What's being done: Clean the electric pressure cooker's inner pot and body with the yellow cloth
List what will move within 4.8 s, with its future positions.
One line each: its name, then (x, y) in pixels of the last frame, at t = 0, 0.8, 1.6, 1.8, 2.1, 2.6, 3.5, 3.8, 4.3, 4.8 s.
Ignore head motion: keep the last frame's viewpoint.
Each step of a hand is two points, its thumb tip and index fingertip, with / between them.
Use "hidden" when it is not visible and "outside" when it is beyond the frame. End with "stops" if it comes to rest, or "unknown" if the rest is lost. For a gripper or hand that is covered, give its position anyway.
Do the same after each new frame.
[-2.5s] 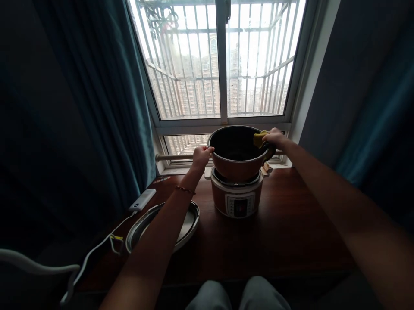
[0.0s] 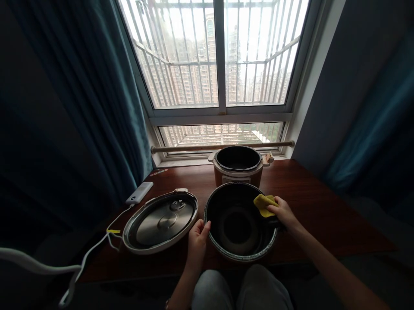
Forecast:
copper inner pot with black interior: (241, 222) (241, 228) stops
yellow cloth: (266, 205) (264, 210) (263, 210) (263, 211) (274, 201) (258, 226) (260, 231) (253, 205) (248, 201) (249, 250)
left hand: (211, 222)/(205, 233) (212, 230)/(208, 241) (212, 229)/(207, 240) (212, 229)/(207, 240) (209, 234)/(206, 239) (239, 265)/(240, 260) (242, 266)/(238, 268) stops
right hand: (267, 207)/(267, 202) (266, 212)/(266, 208) (263, 211)/(265, 208) (263, 211)/(265, 208) (275, 201)/(274, 201) (257, 237)/(260, 245) (267, 232)/(275, 236) (259, 215)/(255, 213) (252, 208)/(251, 213) (250, 250)/(257, 257)

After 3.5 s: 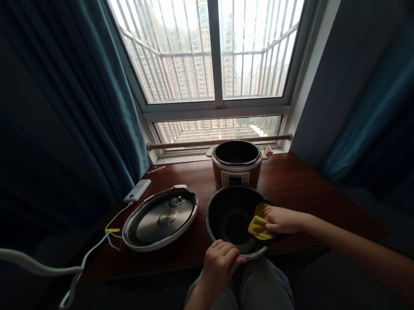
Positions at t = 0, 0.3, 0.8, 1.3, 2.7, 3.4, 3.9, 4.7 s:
yellow cloth: (261, 224) (252, 199) (247, 195) (250, 243) (217, 192) (227, 191) (219, 196) (214, 233)
left hand: (243, 258)/(239, 260) (243, 258)/(241, 259) (243, 258)/(240, 259) (242, 257)/(240, 259) (242, 263)/(243, 256) (230, 190)/(224, 193) (215, 201)/(216, 198) (224, 240)/(227, 236)
right hand: (267, 225)/(275, 228) (259, 208)/(255, 206) (252, 202)/(250, 206) (251, 242)/(257, 248) (210, 192)/(208, 197) (264, 204)/(262, 198) (269, 208)/(263, 198) (269, 208)/(263, 199)

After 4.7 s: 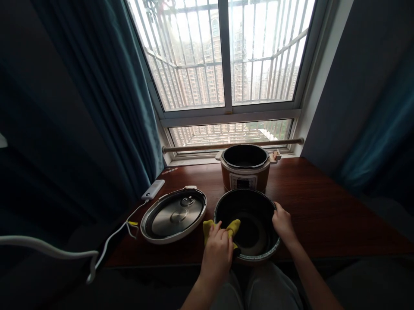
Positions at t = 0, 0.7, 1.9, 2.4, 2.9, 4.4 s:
yellow cloth: (221, 231) (223, 232) (216, 208) (220, 201) (232, 196) (230, 252)
left hand: (230, 238)/(234, 235) (233, 240)/(230, 247) (225, 217)/(225, 222) (245, 215)/(243, 212) (235, 208)/(240, 208) (237, 217)/(240, 220)

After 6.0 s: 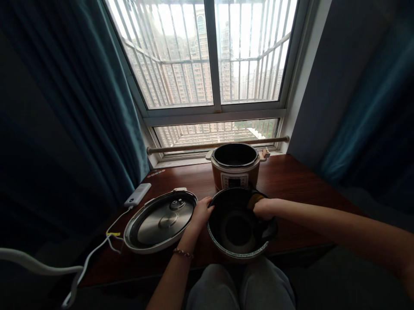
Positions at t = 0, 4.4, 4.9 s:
yellow cloth: (259, 208) hidden (237, 210)
right hand: (264, 219)/(263, 222) (269, 218)/(264, 206) (269, 218)/(263, 206)

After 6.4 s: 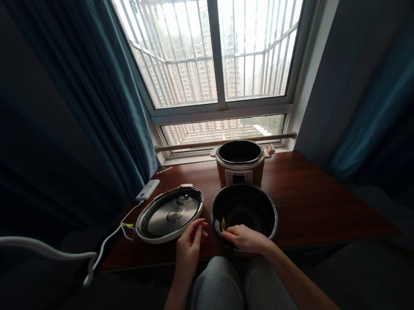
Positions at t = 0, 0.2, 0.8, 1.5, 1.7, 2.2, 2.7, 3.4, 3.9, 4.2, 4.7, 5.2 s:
yellow cloth: (221, 228) (222, 232) (261, 210) (238, 190) (251, 191) (254, 234) (228, 236) (219, 234) (218, 212) (225, 198) (233, 193) (219, 214)
left hand: (205, 227)/(207, 222) (206, 225)/(202, 220) (217, 225)/(211, 214) (217, 226)/(211, 214) (217, 225)/(212, 214) (217, 226)/(210, 215) (215, 224)/(209, 214) (244, 242)/(246, 241) (216, 216)/(218, 208) (220, 199)/(222, 197) (225, 192)/(227, 189) (215, 219)/(212, 210)
right hand: (224, 234)/(227, 244) (226, 241)/(229, 244) (268, 229)/(264, 223) (244, 196)/(242, 198) (259, 202)/(258, 203) (259, 235)/(263, 237) (233, 237)/(234, 242) (249, 249)/(245, 239) (257, 237)/(264, 254) (258, 238)/(265, 254) (259, 238)/(261, 251) (259, 238)/(259, 249)

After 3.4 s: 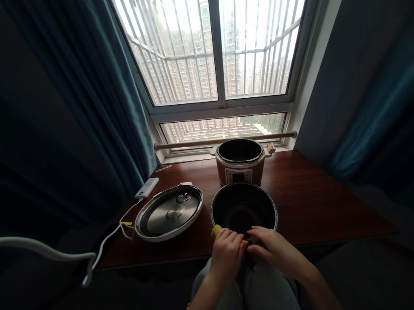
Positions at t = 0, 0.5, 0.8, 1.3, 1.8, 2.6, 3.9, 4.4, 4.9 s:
yellow cloth: (219, 232) (218, 210) (225, 197) (233, 192) (219, 213) (218, 230) (278, 215) (280, 219) (283, 225)
left hand: (244, 241)/(246, 239) (216, 215)/(218, 207) (219, 198)/(222, 196) (225, 190)/(227, 187) (215, 218)/(212, 208) (206, 227)/(202, 220) (233, 219)/(230, 204) (277, 226)/(274, 231) (251, 218)/(252, 230)
right hand: (249, 248)/(245, 238) (257, 236)/(264, 253) (258, 237)/(265, 253) (259, 237)/(261, 250) (259, 237)/(259, 248) (224, 243)/(217, 228) (275, 213)/(274, 208) unknown

